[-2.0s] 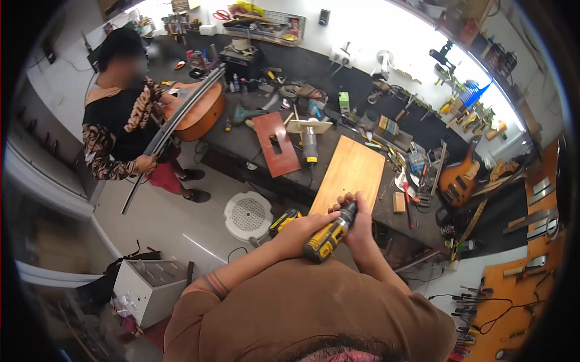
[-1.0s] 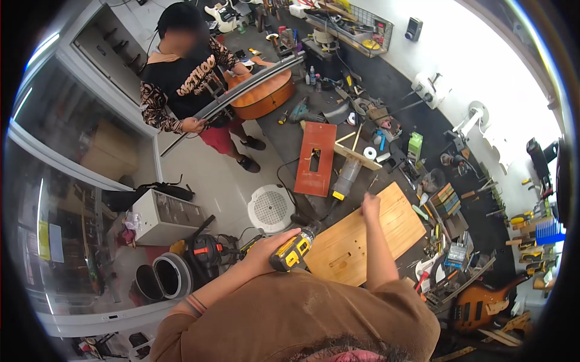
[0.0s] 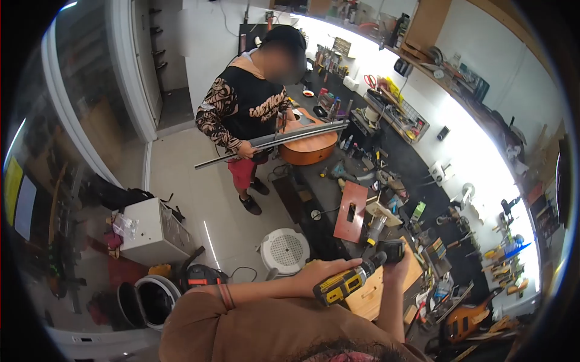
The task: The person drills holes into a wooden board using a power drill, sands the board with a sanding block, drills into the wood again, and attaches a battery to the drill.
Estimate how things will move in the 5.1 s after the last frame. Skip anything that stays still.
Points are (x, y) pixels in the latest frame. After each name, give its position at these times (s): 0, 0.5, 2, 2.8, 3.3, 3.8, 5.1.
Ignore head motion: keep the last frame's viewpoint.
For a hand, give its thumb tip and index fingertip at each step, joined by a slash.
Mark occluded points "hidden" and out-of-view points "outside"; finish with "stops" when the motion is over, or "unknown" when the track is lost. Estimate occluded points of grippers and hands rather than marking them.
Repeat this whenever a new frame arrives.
yellow and black cordless drill: (344, 283) (356, 277) (389, 266) stops
black and yellow drill battery: (391, 252) (389, 298) (207, 269) (181, 195) (160, 150) (153, 134) (209, 109)
left hand: (340, 293)/(359, 257) (345, 276)/(369, 262) (200, 255)/(202, 253) (175, 186)/(175, 187) (152, 147)/(156, 147) (147, 135)/(150, 135) (209, 105)/(212, 109)
right hand: (407, 249)/(397, 243) (402, 294)/(394, 291) (242, 265)/(237, 258) (211, 195)/(205, 193) (186, 140)/(183, 138) (190, 125)/(188, 118) (190, 153)/(195, 151)

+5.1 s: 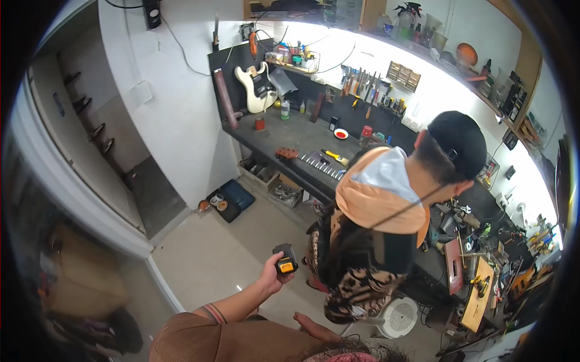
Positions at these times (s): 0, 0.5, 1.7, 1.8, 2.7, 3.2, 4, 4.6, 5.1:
black and yellow drill battery: (285, 260) (253, 220) (240, 115) (241, 113) (229, 66) (209, 93) (219, 47) (217, 84) (230, 86)
black and yellow drill battery: hidden hidden hidden hidden hidden hidden (230, 18) (224, 81) (237, 84)
left hand: (281, 253)/(289, 257) (249, 224)/(257, 222) (233, 116)/(243, 114) (235, 114)/(244, 113) (225, 69)/(227, 64) (206, 92)/(206, 92) (211, 47)/(222, 43) (209, 81)/(221, 82) unknown
right hand: (300, 330)/(295, 318) (273, 257)/(274, 256) (249, 126)/(252, 128) (245, 125)/(249, 127) (246, 13)/(246, 11) (268, 10)/(277, 7) (228, 20)/(234, 14) (258, 14)/(267, 9) unknown

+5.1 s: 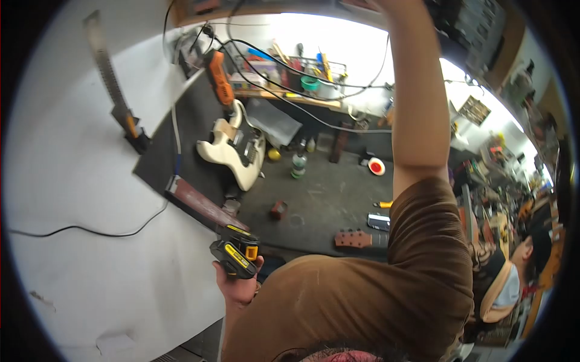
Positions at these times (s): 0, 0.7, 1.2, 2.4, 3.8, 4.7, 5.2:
black and yellow drill battery: (250, 245) (270, 244) (260, 252) (270, 259) (283, 229) (318, 174) (318, 174)
black and yellow drill battery: (270, 224) (317, 213) (305, 215) (305, 221) (288, 204) (301, 243) (316, 292)
black charger adapter with cord: hidden (348, 166) (335, 122) hidden (335, 118) (335, 118) hidden

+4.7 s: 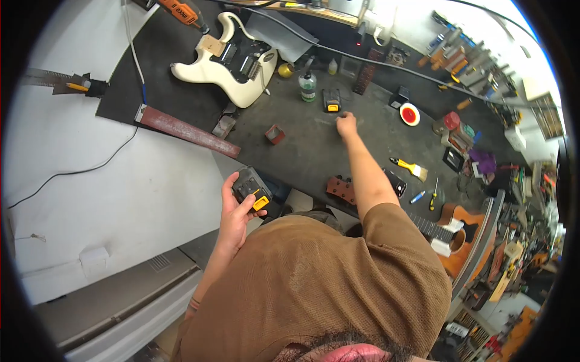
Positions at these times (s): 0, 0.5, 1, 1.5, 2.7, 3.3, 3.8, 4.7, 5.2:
yellow and black cordless drill: hidden hidden hidden hidden hidden hidden hidden (514, 270) (532, 303)
black and yellow drill battery: (252, 189) (267, 244) (312, 337) outside (401, 348) (428, 311) (469, 340) (500, 321) (516, 314)
left hand: (251, 196)/(238, 174) (265, 241)/(276, 226) (307, 342)/(315, 333) outside (400, 350)/(408, 345) (424, 313)/(430, 307) (471, 341)/(472, 337) (511, 273)/(517, 266) (529, 307)/(530, 304)
right hand: (339, 118)/(344, 113) (301, 202)/(296, 198) (321, 344)/(320, 337) outside outside outside/(404, 360) (464, 346)/(466, 341) (500, 325)/(500, 320) (514, 318)/(515, 312)

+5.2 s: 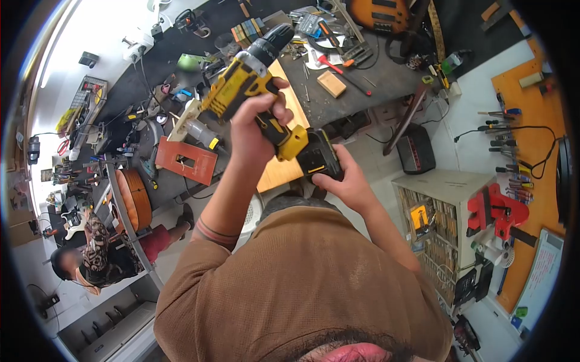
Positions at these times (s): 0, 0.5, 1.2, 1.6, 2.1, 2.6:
yellow and black cordless drill: (246, 83) (234, 117) (203, 108) (225, 89) (273, 103) (256, 173)
black and yellow drill battery: (319, 156) (281, 158) (257, 141) (288, 121) (319, 136) (287, 174)
left hand: (264, 97)/(280, 83) (245, 141)/(264, 112) (217, 124)/(231, 105) (246, 100)/(259, 86) (303, 113)/(274, 88) (277, 169)/(239, 153)
right hand: (314, 178)/(321, 154) (291, 143)/(275, 154) (261, 116)/(251, 137) (281, 103)/(275, 125) (286, 92)/(270, 118) (332, 101)/(331, 101)

